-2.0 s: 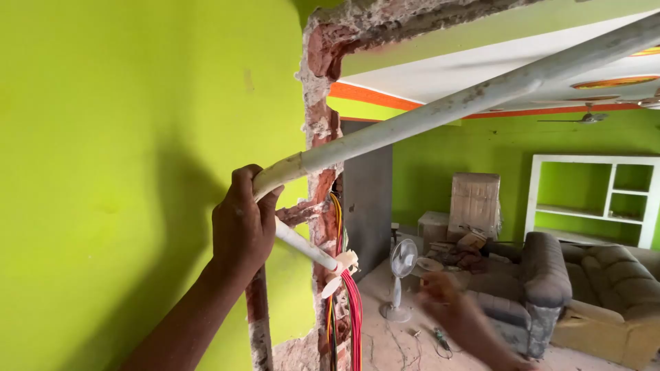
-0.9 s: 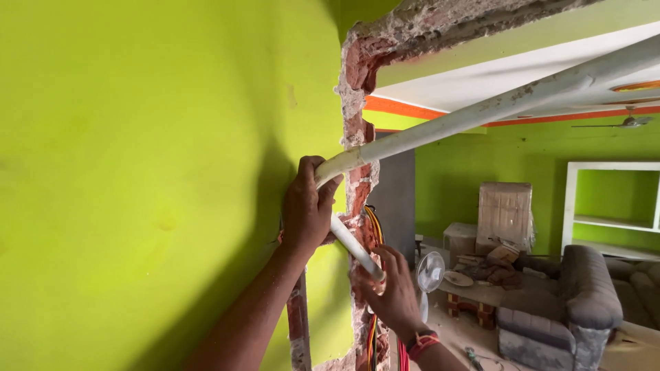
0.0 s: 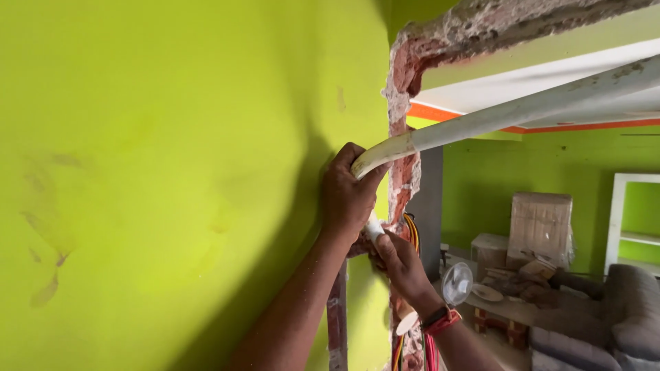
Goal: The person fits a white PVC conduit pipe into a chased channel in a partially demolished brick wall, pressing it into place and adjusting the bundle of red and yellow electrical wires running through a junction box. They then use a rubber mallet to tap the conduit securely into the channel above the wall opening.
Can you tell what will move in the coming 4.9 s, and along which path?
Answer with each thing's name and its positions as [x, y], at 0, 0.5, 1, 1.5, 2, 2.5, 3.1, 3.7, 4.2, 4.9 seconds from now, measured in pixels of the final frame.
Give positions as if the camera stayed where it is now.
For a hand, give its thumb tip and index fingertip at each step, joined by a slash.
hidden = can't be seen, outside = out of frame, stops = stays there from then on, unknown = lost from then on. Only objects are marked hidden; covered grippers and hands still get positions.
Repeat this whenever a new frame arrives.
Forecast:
white bent PVC conduit pipe: [469, 126] [485, 128] [487, 129] [490, 122] [489, 86] [490, 14] [497, 17] [494, 21] [499, 23] [547, 62]
cream junction box with white lid: [409, 317] [409, 317] [434, 301] [433, 296] [427, 295] [412, 263] [422, 254] [421, 257] [416, 278] [416, 278]
left hand: [390, 161]/[374, 170] [392, 169]/[379, 174] [393, 169]/[377, 176] [391, 165]/[375, 174] [372, 131]/[348, 136] [357, 64]/[347, 59] [361, 66]/[358, 56] [366, 65]/[363, 56] [371, 71]/[366, 64] [378, 123]/[386, 102]
right hand: [386, 238]/[370, 251] [450, 253]/[446, 252] [419, 305]/[429, 276] [396, 293]/[425, 259] [388, 289]/[425, 248] [385, 245]/[424, 215] [389, 250]/[421, 215] [426, 260]/[438, 244] [395, 217]/[404, 191] [397, 226]/[406, 229]

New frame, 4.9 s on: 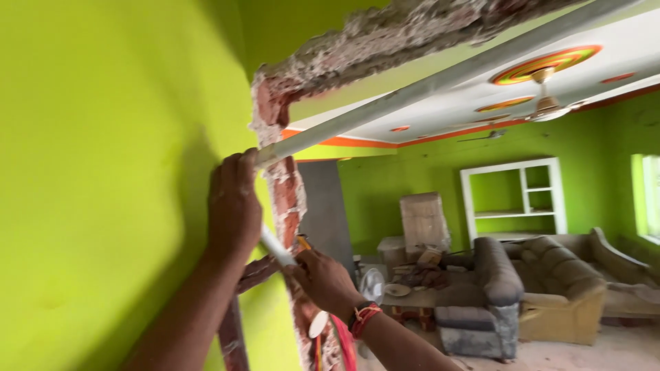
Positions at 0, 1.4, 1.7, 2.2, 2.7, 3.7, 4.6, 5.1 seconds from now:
white bent PVC conduit pipe: [371, 111] [380, 118] [353, 125] [320, 134] [308, 128] [311, 133] [334, 126] [336, 113]
cream junction box with white lid: [321, 317] [321, 317] [321, 317] [321, 317] [321, 317] [321, 317] [312, 343] hidden
left hand: [246, 174]/[250, 155] [281, 172]/[266, 157] [273, 176]/[256, 160] [268, 168]/[252, 157] [261, 162]/[243, 147] [266, 166]/[252, 159] [279, 175]/[257, 176] [268, 158]/[253, 157]
right hand: [289, 265]/[300, 265] [624, 35]/[633, 25] [420, 137]/[432, 110] [327, 154]/[334, 125] [331, 124]/[329, 112] [329, 129]/[337, 120] [288, 315]/[299, 292] [297, 310]/[310, 295]

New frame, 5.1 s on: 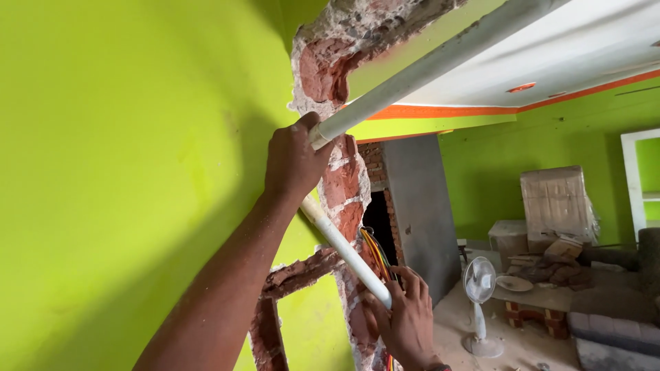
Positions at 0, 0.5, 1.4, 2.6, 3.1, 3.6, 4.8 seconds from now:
white bent PVC conduit pipe: [418, 74] [436, 111] [462, 110] [474, 71] [474, 43] [459, 7] [458, 4]
cream junction box with white lid: hidden hidden hidden [455, 351] [455, 351] [455, 351] [429, 297]
bundle of red wires: [410, 355] [410, 355] [410, 355] [410, 355] [410, 355] [410, 355] [451, 342]
left hand: [337, 133]/[322, 133] [357, 163]/[343, 169] [393, 171]/[384, 161] [395, 141]/[367, 96] [356, 102]/[345, 69] [350, 73]/[329, 84] [351, 63]/[331, 77]
right hand: [370, 298]/[385, 283] [389, 296]/[400, 283] [366, 276]/[383, 258] [383, 281]/[393, 263] [387, 250]/[397, 263] [380, 219]/[385, 223] [452, 283]/[418, 299]

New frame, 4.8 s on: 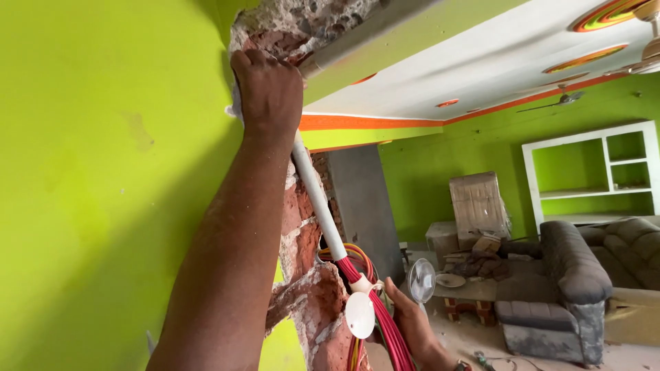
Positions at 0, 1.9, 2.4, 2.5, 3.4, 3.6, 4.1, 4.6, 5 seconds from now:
white bent PVC conduit pipe: [376, 28] [357, 59] [357, 59] [357, 59] [357, 59] [357, 59] [378, 30] [388, 17] [380, 22]
cream junction box with white lid: [363, 294] [342, 334] [330, 334] [333, 324] [342, 285] [346, 284] [347, 283] [343, 258] [343, 258]
bundle of red wires: [392, 335] outside outside outside [376, 302] stops
bundle of yellow, red and black wires: [356, 352] hidden [329, 369] [331, 364] [330, 354] [337, 336] stops
right hand: [391, 280]/[362, 299] [352, 360]/[370, 297] [339, 337]/[353, 296] [339, 328]/[355, 291] [345, 299]/[358, 254] [353, 293]/[357, 254] [338, 296]/[362, 250] [406, 246]/[408, 207] outside

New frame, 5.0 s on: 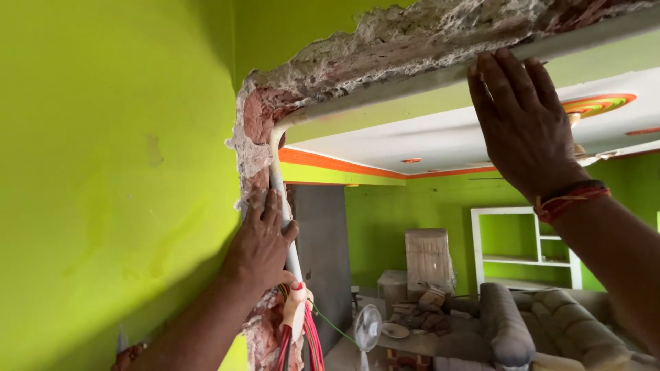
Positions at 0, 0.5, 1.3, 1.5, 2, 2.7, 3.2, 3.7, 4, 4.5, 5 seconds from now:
white bent PVC conduit pipe: [361, 98] [374, 84] [379, 93] [382, 88] [379, 78] [362, 84] [393, 84] [392, 83] [392, 80] [398, 83] [382, 84]
left hand: [293, 287]/[293, 219] [298, 288]/[295, 247] [283, 287]/[281, 245] [286, 285]/[286, 243] [281, 280]/[281, 240] [443, 128]/[442, 77] [493, 90]/[493, 43] [487, 92]/[496, 42] [488, 92]/[499, 40] [491, 90]/[504, 40] unknown
right hand: [490, 107]/[476, 68] [492, 103]/[478, 59] [473, 115]/[461, 69] outside outside outside outside outside outside outside outside

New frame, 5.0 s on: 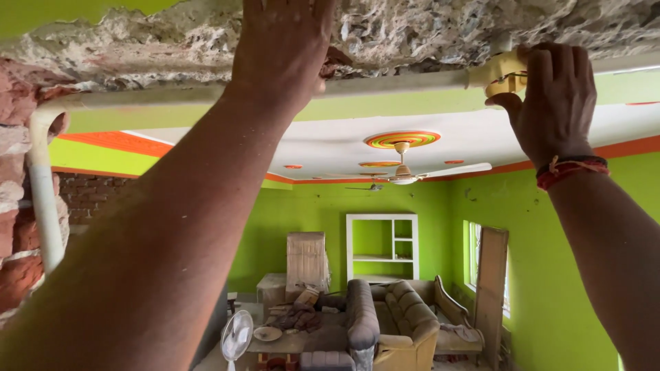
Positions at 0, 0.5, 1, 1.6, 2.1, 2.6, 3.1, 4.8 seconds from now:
open yellowish round junction box: [504, 75] [503, 66] [495, 65] [501, 64] [505, 55] [507, 56] [530, 49] hidden
right hand: [491, 100]/[524, 64] [487, 92]/[515, 52] [482, 96]/[511, 39] [592, 39]/outside [640, 48]/[629, 58] [570, 90]/[556, 90] [498, 48]/[489, 63] unknown

